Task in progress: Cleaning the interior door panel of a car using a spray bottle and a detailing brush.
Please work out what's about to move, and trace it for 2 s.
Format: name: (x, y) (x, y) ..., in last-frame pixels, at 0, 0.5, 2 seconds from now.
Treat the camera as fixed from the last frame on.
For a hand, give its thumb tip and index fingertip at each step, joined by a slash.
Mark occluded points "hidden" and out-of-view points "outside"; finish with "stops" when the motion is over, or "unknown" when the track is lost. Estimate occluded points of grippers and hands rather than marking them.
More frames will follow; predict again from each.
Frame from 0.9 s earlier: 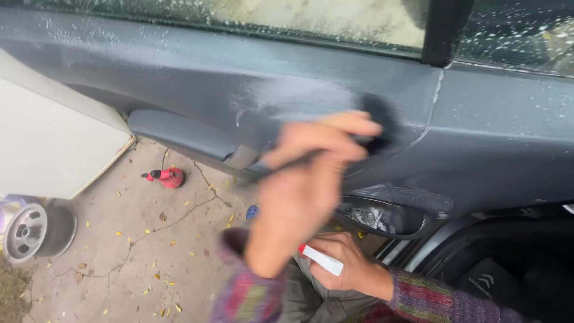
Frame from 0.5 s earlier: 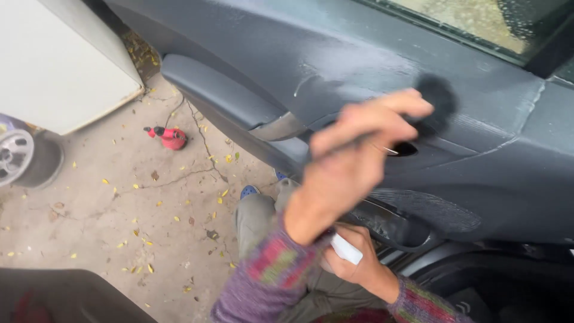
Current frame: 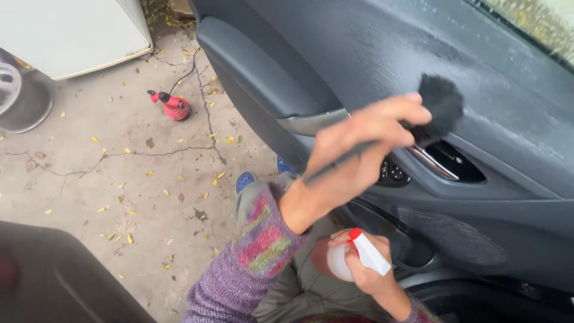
black detailing brush: (381, 141) (351, 149) (421, 190)
white spray bottle with red nozzle: (350, 257) (342, 252) (371, 267)
left hand: (352, 75)/(346, 83) (329, 90)/(323, 98) (399, 193)/(392, 197)
right hand: (353, 248)/(339, 239) (344, 240)/(332, 234) (364, 262)/(361, 243)

